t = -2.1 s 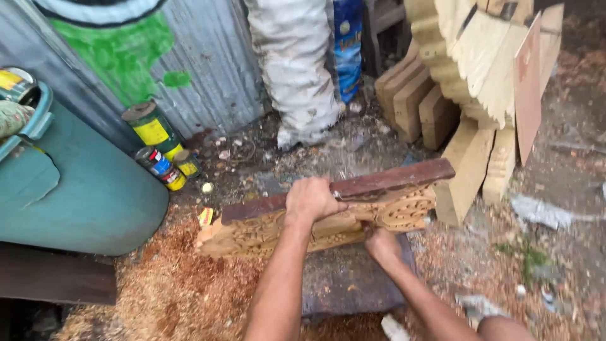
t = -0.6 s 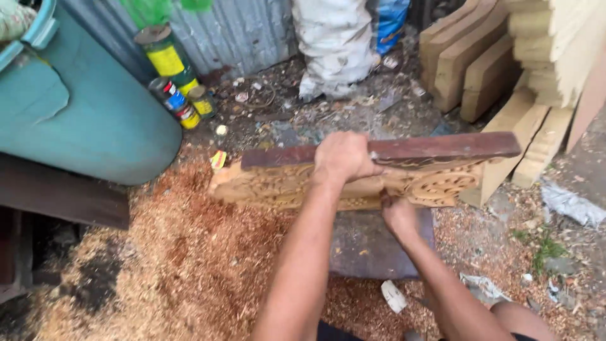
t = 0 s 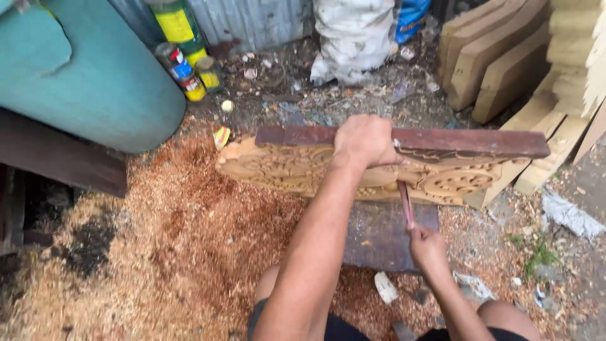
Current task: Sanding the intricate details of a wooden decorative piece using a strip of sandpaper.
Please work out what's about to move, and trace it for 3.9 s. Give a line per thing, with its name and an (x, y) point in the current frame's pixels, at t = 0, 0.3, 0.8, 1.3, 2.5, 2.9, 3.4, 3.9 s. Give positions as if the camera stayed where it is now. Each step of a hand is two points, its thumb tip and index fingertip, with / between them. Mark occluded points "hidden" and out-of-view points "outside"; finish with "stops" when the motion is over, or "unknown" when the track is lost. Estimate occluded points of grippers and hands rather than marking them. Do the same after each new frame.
carved wooden panel with dark red edge: (379, 166) (378, 170) (376, 164) (376, 162) (381, 163) (384, 163) (400, 166) (379, 180)
stick wrapped in reddish sandpaper: (409, 216) (402, 219) (391, 218) (396, 194) (408, 194) (408, 193) (443, 248) (439, 286)
left hand: (402, 168)/(380, 145) (397, 161)/(376, 145) (403, 166)/(380, 143) (405, 166)/(380, 142) (405, 165)/(385, 139) (411, 168)/(385, 143) (407, 170)/(378, 139) (369, 172)/(360, 128)
right hand: (412, 225)/(409, 228) (405, 221)/(405, 240) (391, 225)/(390, 231) (396, 192)/(392, 196) (407, 194)/(403, 200) (406, 188)/(402, 185) (457, 292)/(449, 289) (441, 316)/(444, 308)

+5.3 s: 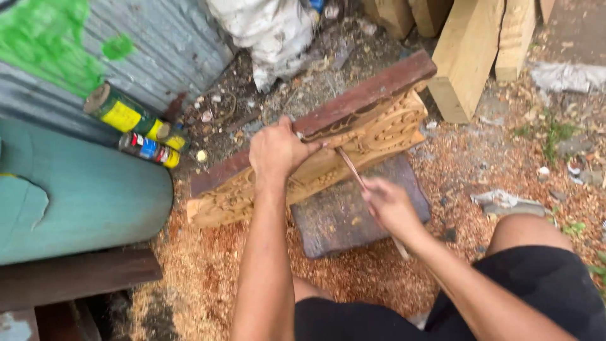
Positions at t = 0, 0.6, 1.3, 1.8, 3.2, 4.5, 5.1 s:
stick wrapped in reddish sandpaper: (365, 189) (352, 166) (347, 164) (354, 158) (345, 171) (352, 158) (370, 175)
left hand: (327, 141)/(290, 135) (329, 143)/(291, 131) (332, 141)/(294, 130) (333, 143)/(293, 132) (330, 138)/(293, 124) (334, 141)/(297, 127) (332, 139)/(298, 125)
right hand: (361, 193)/(356, 188) (339, 158)/(336, 150) (346, 167)/(345, 154) (348, 154)/(340, 153) (344, 176)/(343, 161) (346, 157)/(343, 146) (373, 176)/(356, 148)

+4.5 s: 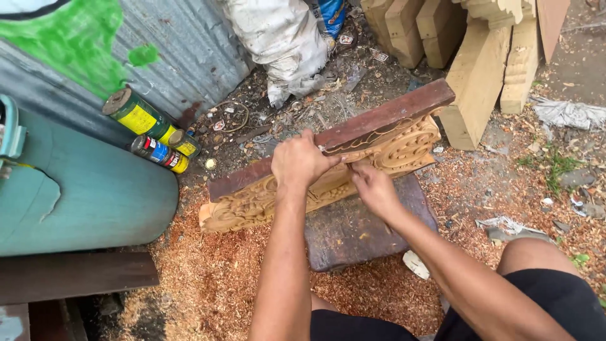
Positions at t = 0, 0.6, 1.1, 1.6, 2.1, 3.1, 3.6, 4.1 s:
carved wooden panel with dark red edge: (328, 163) (326, 161) (323, 165) (323, 167) (322, 162) (320, 177) (324, 196) (288, 196)
stick wrapped in reddish sandpaper: (360, 178) (378, 194) (366, 176) (367, 174) (365, 215) (470, 229) (457, 213) (391, 220)
left hand: (345, 160)/(309, 146) (343, 158)/(311, 143) (344, 159)/(308, 144) (343, 158)/(310, 141) (340, 157)/(307, 140) (394, 157)/(360, 126) (359, 209)/(331, 173) (344, 185)/(313, 159)
right hand: (354, 176)/(351, 166) (380, 196)/(365, 168) (365, 183)/(364, 178) (366, 178)/(364, 170) (362, 233)/(362, 216) (464, 242)/(468, 222) (460, 242)/(463, 213) (387, 222)/(387, 201)

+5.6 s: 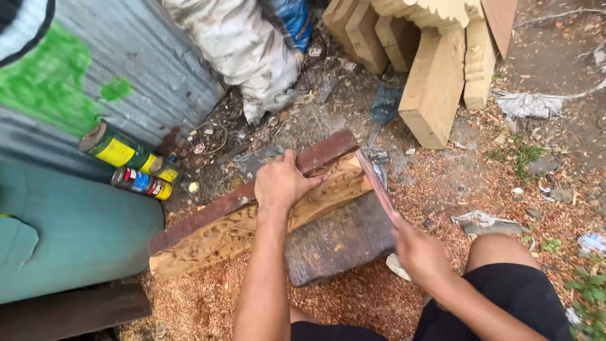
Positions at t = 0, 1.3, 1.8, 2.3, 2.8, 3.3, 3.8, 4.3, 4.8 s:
stick wrapped in reddish sandpaper: (390, 210) (375, 209) (367, 170) (377, 200) (408, 225) (396, 224) (375, 197) (387, 227) (377, 203)
left hand: (323, 176)/(291, 160) (325, 184)/(292, 165) (327, 182)/(291, 165) (324, 183)/(290, 168) (323, 184)/(291, 166) (319, 187)/(295, 160) (335, 183)/(301, 164) stops
right hand: (396, 230)/(394, 214) (374, 218)/(370, 208) (367, 179)/(365, 172) (376, 208)/(374, 196) (411, 234)/(408, 226) (397, 231)/(395, 223) (368, 197)/(365, 188) (379, 230)/(374, 218) (375, 207)/(369, 196)

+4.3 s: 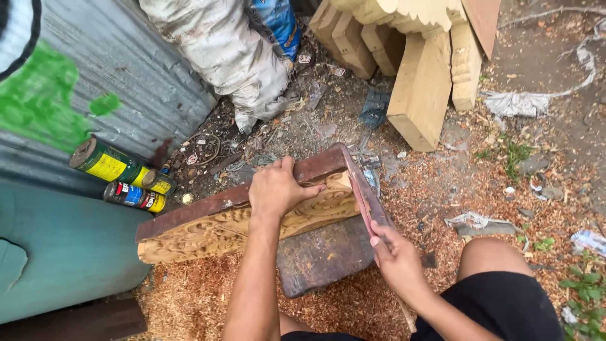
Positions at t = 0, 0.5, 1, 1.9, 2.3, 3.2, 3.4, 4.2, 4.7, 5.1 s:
stick wrapped in reddish sandpaper: (375, 229) (365, 206) (357, 186) (356, 189) (358, 188) (370, 220) (376, 198) (375, 233) (365, 207) (369, 224)
right hand: (367, 232)/(363, 221) (362, 210)/(357, 199) (353, 179)/(348, 173) (357, 192)/(350, 189) (357, 190)/(353, 189) (369, 225)/(367, 213) (378, 201)/(370, 197) (372, 235)/(370, 223) (364, 211)/(359, 216) (363, 216)/(356, 208)

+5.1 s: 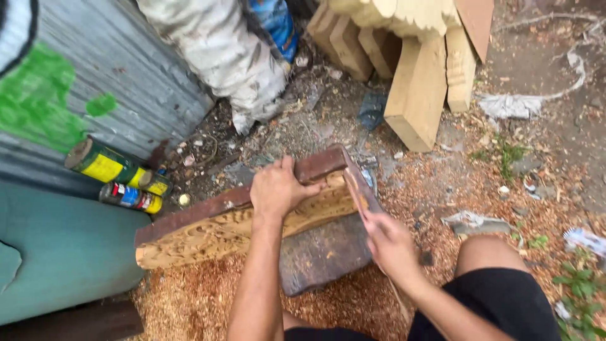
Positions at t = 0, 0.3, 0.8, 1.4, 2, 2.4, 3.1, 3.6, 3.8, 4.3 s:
carved wooden panel with dark red edge: (246, 210) (249, 217) (248, 216) (249, 215) (249, 211) (247, 212) (251, 211) (261, 235) (263, 238) (248, 223)
stick wrapped in reddish sandpaper: (369, 227) (361, 242) (400, 237) (350, 230) (415, 232) (357, 182) (363, 188) (422, 189) (424, 186) (418, 231)
left hand: (325, 192)/(288, 172) (325, 187)/(289, 170) (324, 185)/(288, 166) (317, 188)/(284, 173) (325, 175)/(289, 157) (324, 175)/(288, 158) (323, 173)/(287, 158) (341, 217)/(310, 198) (343, 223)/(318, 207) (324, 199)/(301, 160)
right hand: (364, 219)/(357, 212) (356, 230)/(348, 218) (405, 247)/(397, 229) (340, 211)/(334, 199) (408, 235)/(399, 220) (355, 180)/(353, 176) (359, 184)/(355, 176) (416, 201)/(419, 176) (422, 211)/(429, 177) (414, 238)/(411, 211)

